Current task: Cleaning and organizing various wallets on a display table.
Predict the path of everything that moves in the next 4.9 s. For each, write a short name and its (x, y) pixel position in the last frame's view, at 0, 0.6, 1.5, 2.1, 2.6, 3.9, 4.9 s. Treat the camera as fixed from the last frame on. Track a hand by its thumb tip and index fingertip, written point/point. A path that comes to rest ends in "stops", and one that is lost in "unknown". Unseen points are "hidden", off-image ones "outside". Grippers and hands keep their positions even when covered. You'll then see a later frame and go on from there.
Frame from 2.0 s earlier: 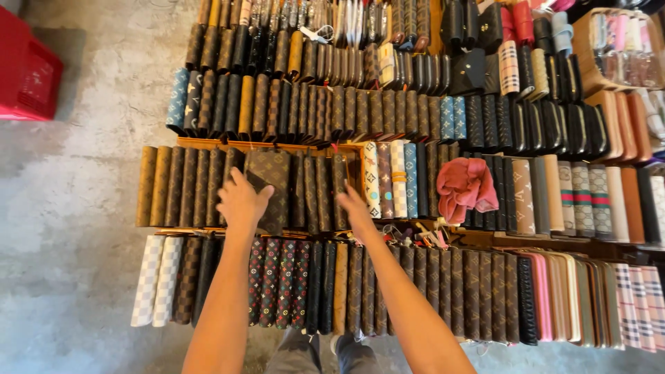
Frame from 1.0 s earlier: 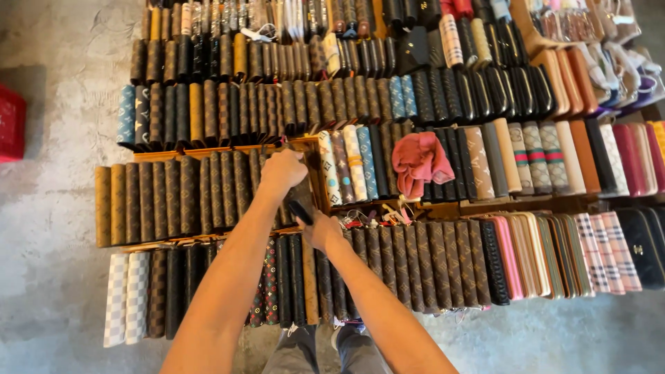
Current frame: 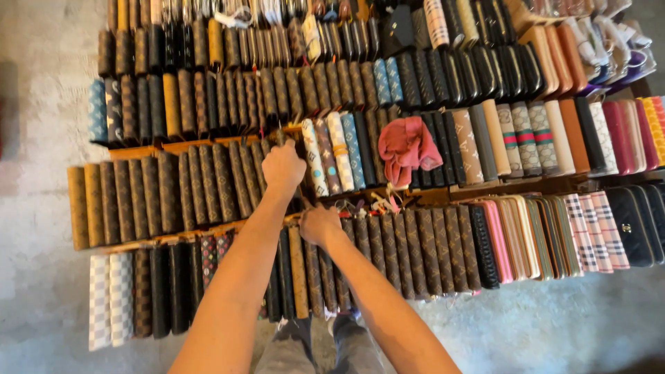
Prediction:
brown monogram wallet: (297, 177) (298, 173) (318, 170) stops
left hand: (290, 160)/(292, 150) (272, 167)/(267, 147) (278, 172)/(272, 149) (272, 171)/(270, 141) (275, 188)/(270, 160) (278, 193)/(275, 161) (324, 206)/(326, 167)
right hand: (302, 224)/(306, 221) (313, 211)/(311, 182) (295, 219)/(296, 167) (307, 199)/(308, 159) (320, 184)/(330, 158) (321, 182)/(326, 153) (337, 189)/(332, 164)

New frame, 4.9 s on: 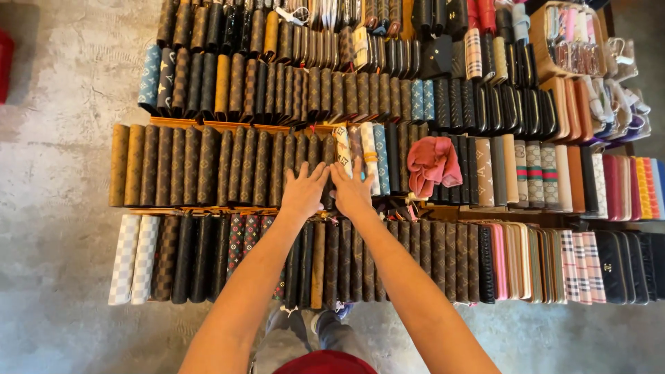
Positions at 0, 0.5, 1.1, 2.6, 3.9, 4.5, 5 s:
white wallet with colorful monogram: (343, 153) (343, 153) (343, 153) (347, 163) (343, 249) (339, 280) (350, 268)
brown wallet with colorful monogram: (356, 153) (356, 153) (356, 153) (356, 153) (358, 245) (352, 268) (366, 274)
white checkered wallet: (370, 158) (370, 158) (370, 158) (370, 158) (370, 158) (370, 158) (323, 162)
left hand: (318, 207)/(326, 168) (317, 207)/(323, 172) (319, 298)/(319, 246) (373, 190)/(345, 172) (346, 245)/(329, 218) (340, 258)/(339, 241) (351, 196)/(348, 179)
right hand: (334, 192)/(332, 166) (334, 190)/(338, 162) (328, 276)/(333, 230) (387, 215)/(384, 192) (349, 218)/(354, 199) (344, 245)/(345, 229) (386, 205)/(390, 183)

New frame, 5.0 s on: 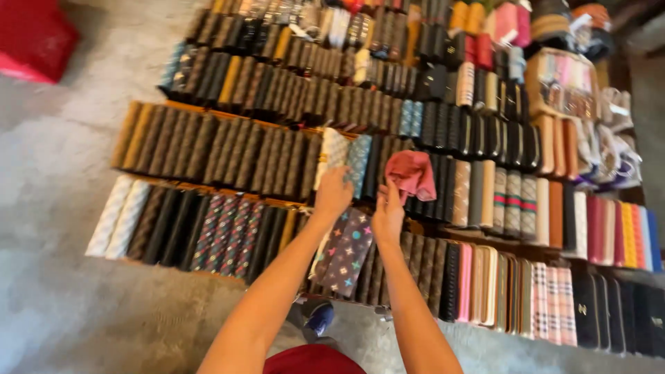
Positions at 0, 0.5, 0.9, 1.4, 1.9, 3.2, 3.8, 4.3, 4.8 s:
white checkered wallet: (331, 156) (345, 156) (361, 161) (354, 153) (386, 216) (398, 253) stops
blue monogram wallet: (359, 165) (359, 165) (359, 165) (369, 164) (414, 224) (455, 233) (379, 265) (321, 274) (238, 315)
red cleaning cloth: (412, 175) (412, 175) (412, 175) (412, 175) (412, 175) (467, 241) (353, 216) (328, 310) (234, 257)
left hand: (349, 184)/(349, 169) (350, 167)/(344, 150) (378, 170)/(353, 143) (365, 168)/(347, 139) (411, 223)/(387, 184) (451, 248)/(474, 224) (352, 203)/(367, 207) (332, 305)/(336, 288) (273, 261)/(284, 245)
right hand: (381, 199)/(388, 179) (384, 200)/(389, 177) (381, 198)/(388, 178) (379, 196)/(392, 177) (413, 230)/(437, 212) (459, 258)/(449, 246) (406, 254)/(391, 249) (345, 249)/(318, 238) (315, 292)/(308, 275)

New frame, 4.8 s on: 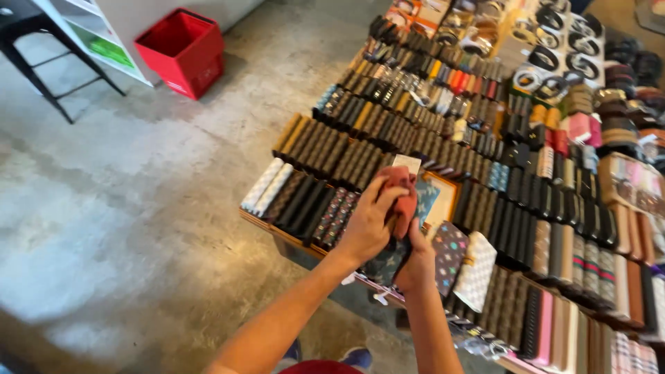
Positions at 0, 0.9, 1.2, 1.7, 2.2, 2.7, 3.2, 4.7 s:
blue monogram wallet: (403, 231) (372, 244) (398, 226) (381, 219) (386, 249) (429, 283) (489, 308) (553, 320)
red cleaning cloth: (399, 199) (349, 199) (368, 269) (375, 272) (368, 255) (389, 285) (459, 326) (525, 346)
left hand: (418, 212)/(429, 202) (352, 207)/(358, 184) (360, 289)/(380, 282) (373, 289)/(382, 267) (364, 249)/(375, 235) (393, 268)/(388, 252) (466, 318)/(467, 307) (541, 332)/(524, 310)
right hand: (438, 245)/(424, 242) (388, 231)/(383, 222) (415, 230)/(409, 224) (380, 233)/(369, 228) (397, 270)/(391, 254) (447, 300)/(454, 258) (504, 328)/(511, 289) (607, 349)/(588, 342)

